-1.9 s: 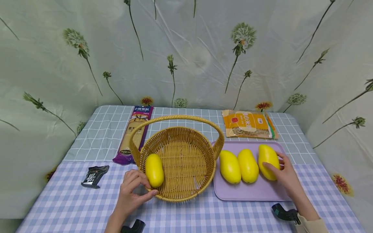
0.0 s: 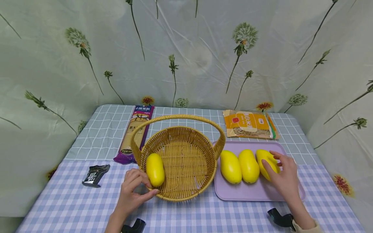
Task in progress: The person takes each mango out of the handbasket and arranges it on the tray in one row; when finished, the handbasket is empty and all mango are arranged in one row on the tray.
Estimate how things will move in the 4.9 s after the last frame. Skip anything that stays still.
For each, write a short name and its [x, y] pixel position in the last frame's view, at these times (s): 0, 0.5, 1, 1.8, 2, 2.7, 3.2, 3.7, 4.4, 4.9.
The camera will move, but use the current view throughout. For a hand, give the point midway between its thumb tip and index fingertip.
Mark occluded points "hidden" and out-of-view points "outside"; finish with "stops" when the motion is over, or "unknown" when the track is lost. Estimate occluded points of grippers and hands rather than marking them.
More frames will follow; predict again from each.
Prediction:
yellow mango: [155, 170] [155, 170] [155, 170] [155, 170] [155, 170] [155, 170] [155, 170] [157, 168] [158, 167] [162, 158]
right hand: [267, 158] [238, 160] [197, 165] [159, 157] [157, 161] [154, 164] [150, 162] [151, 160] [152, 159] [156, 150]

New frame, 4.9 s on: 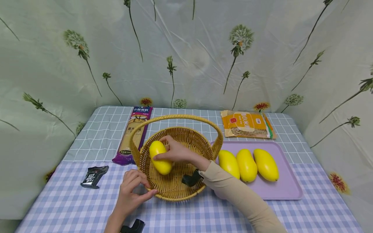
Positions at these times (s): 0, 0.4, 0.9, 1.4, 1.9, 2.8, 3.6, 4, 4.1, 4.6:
yellow mango: [160, 158] [165, 150] [172, 150] [184, 153] [208, 161] [272, 150] [291, 151] [289, 155] [289, 156] [287, 159]
right hand: [155, 151] [160, 143] [168, 141] [181, 145] [207, 154] [277, 143] [295, 144] [292, 148] [291, 148] [288, 150]

